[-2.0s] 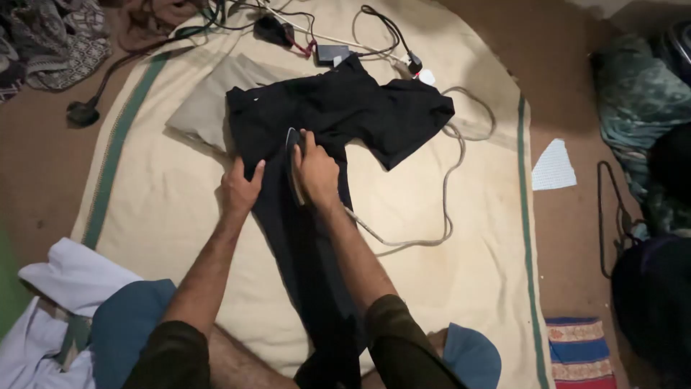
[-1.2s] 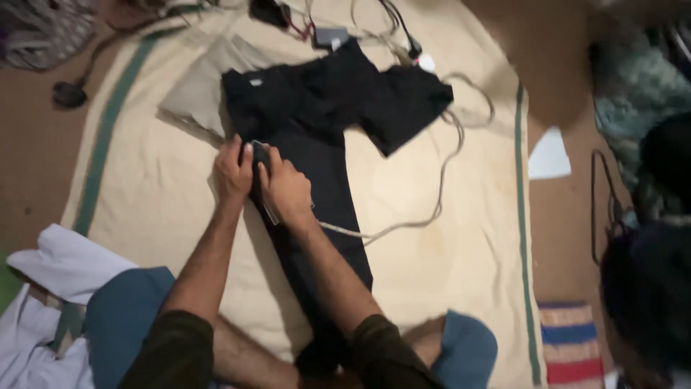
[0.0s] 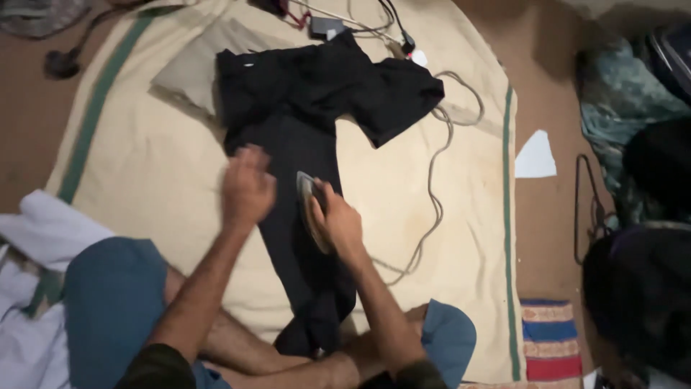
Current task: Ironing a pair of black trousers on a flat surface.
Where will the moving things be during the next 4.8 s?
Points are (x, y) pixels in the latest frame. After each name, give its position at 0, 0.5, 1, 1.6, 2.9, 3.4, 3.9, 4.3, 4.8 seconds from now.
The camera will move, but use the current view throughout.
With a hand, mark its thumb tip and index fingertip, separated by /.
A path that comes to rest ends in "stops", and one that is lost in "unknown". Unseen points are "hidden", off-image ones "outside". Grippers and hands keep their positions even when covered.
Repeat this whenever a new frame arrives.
black trousers: (301, 113) (301, 113) (301, 113) (304, 142) (336, 213) (324, 204) (324, 200) (322, 193) (319, 187)
grey corded clothes iron: (318, 212) (326, 167) (336, 228) (423, 219) stops
left hand: (269, 177)/(261, 154) (296, 197)/(275, 169) (281, 258)/(249, 236) (298, 244)/(298, 241) (252, 196)/(261, 191) (266, 162)/(256, 153) (257, 171)/(227, 171) (251, 167)/(229, 152) (293, 204)/(278, 172)
right hand: (312, 199)/(317, 179) (322, 147)/(332, 132) (330, 223)/(329, 202) (342, 242)/(357, 209) (329, 270)/(330, 260) (319, 270)/(327, 261) (312, 258)/(324, 252) (287, 241)/(296, 209) (289, 229)/(296, 200)

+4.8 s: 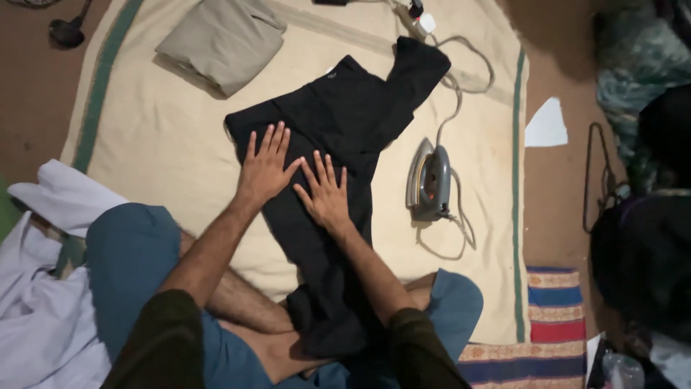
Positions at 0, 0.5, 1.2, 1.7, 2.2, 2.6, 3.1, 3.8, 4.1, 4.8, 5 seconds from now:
grey corded clothes iron: (429, 182) (429, 182) (429, 182) (429, 171) (430, 175) (333, 163) (298, 132) (306, 135) (298, 159) (282, 169) (283, 183)
left hand: (300, 162)/(285, 129) (308, 168)/(291, 128) (309, 174)/(288, 133) (336, 224)/(330, 187) (324, 198)/(319, 173) (285, 161)/(268, 134) (281, 164)/(268, 139) (278, 163)/(266, 140) (276, 161)/(266, 140) (244, 146)/(212, 127) (248, 145)/(234, 131)
right hand: (296, 187)/(303, 158) (321, 168)/(322, 154) (302, 142)/(304, 115) (431, 149)/(445, 135) (438, 164)/(455, 144) (338, 150)/(341, 128) (292, 115)/(297, 95) (305, 116)/(314, 99) (295, 144)/(304, 126) (280, 155)/(285, 136) (275, 172)/(280, 152)

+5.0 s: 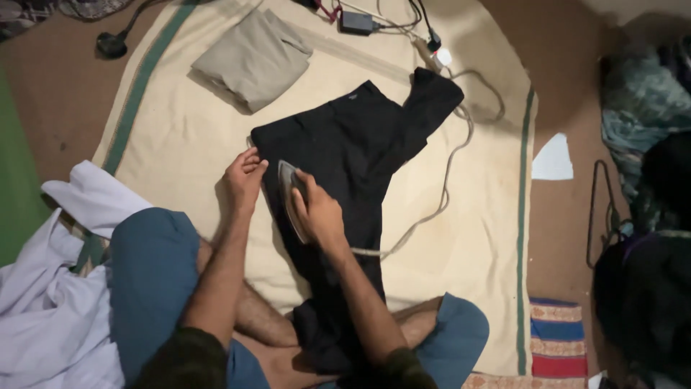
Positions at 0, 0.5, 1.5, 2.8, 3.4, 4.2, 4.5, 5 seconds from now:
grey corded clothes iron: (299, 202) (285, 195) (317, 210) (329, 192) (322, 200) (341, 202) (339, 190) (431, 247)
left hand: (267, 164)/(255, 150) (262, 165)/(258, 156) (269, 165)/(270, 159) (269, 169)/(275, 160) (267, 168)/(274, 159) (263, 169)/(266, 147) (265, 169)/(263, 145) (290, 163)/(266, 160)
right hand: (294, 191)/(300, 172) (281, 184)/(288, 165) (315, 197)/(323, 179) (330, 175)/(340, 162) (322, 191)/(330, 176) (341, 188)/(350, 173) (337, 177)/(343, 160) (432, 245)/(436, 231)

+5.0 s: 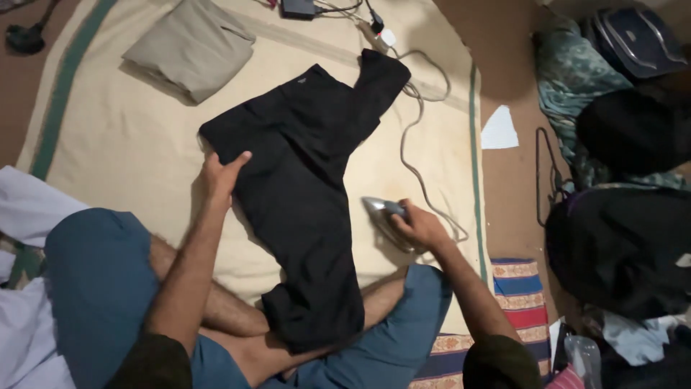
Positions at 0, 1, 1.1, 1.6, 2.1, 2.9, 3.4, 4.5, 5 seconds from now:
black trousers: (297, 162) (148, 258) (153, 284) (123, 318) (260, 123) (251, 105) (260, 110) (266, 147) (266, 149)
grey corded clothes iron: (393, 223) (434, 249) stops
left hand: (246, 154)/(222, 153) (192, 173)/(177, 159) (188, 145)/(174, 130) outside (230, 25)/(226, 34) (265, 195)/(266, 187) (290, 197)/(294, 193) (232, 202)/(228, 193) (244, 218)/(232, 209)
right hand: (394, 221)/(397, 208) (351, 255)/(363, 237) (425, 283)/(424, 248) (517, 342)/(504, 298) (372, 177)/(381, 164) (341, 191)/(332, 177) (347, 251)/(330, 244) (400, 315)/(397, 300) (461, 317)/(462, 299)

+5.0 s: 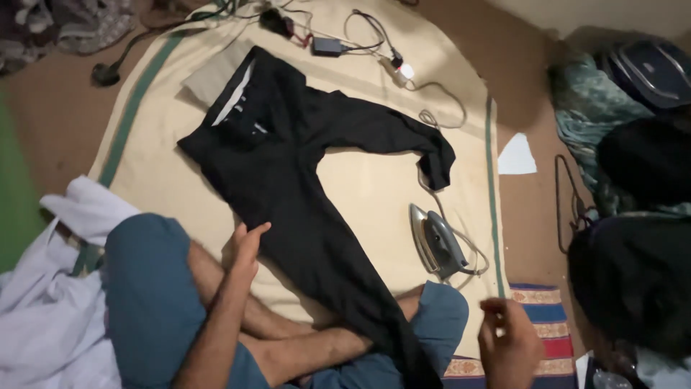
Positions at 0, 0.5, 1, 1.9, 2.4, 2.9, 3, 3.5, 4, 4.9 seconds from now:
black trousers: (292, 160) (280, 161) (275, 161) (277, 142) (277, 147) (285, 150) (286, 149) (286, 148) (285, 153) (282, 143)
left hand: (269, 225)/(259, 217) (240, 204)/(243, 201) (227, 195)/(218, 184) (229, 142)/(212, 118) (242, 172)/(212, 166) (230, 169)/(214, 161) (233, 167)/(215, 161) (256, 182)/(242, 179) (261, 190)/(246, 181) (261, 193)/(252, 193)
right hand: (478, 317)/(478, 299) (310, 172)/(311, 177) (311, 150)/(316, 151) (302, 174)/(307, 172) (316, 287)/(314, 271) (394, 291)/(390, 277) (394, 292)/(393, 287) (436, 270)/(423, 271) (391, 307)/(393, 289) (318, 167)/(327, 160)

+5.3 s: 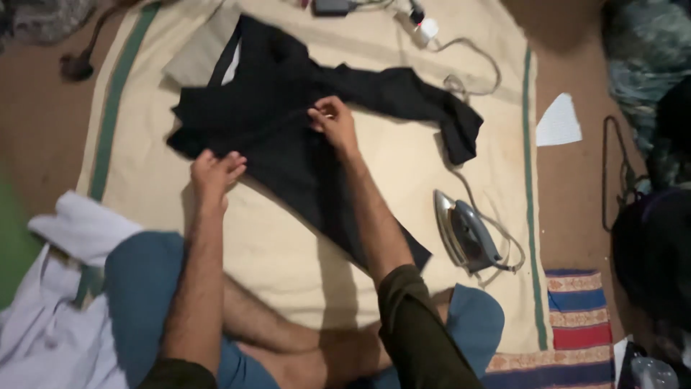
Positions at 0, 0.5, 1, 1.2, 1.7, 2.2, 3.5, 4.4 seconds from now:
grey corded clothes iron: (466, 232) (466, 232) (466, 232) (466, 232) (466, 232) (466, 232) (467, 233) (345, 172)
left hand: (235, 156)/(227, 156) (333, 183)/(331, 160) (335, 174)/(330, 139) (337, 179)/(329, 143) (337, 179)/(332, 143) (338, 184)/(329, 147) (322, 197)/(318, 169) (314, 196)/(306, 175)
right hand: (310, 113)/(316, 109) (336, 211)/(339, 189) (365, 223)/(394, 207) (364, 224)/(396, 209) (379, 226)/(416, 219) (381, 233)/(410, 221) (464, 210)/(475, 199) (330, 159)/(334, 136)

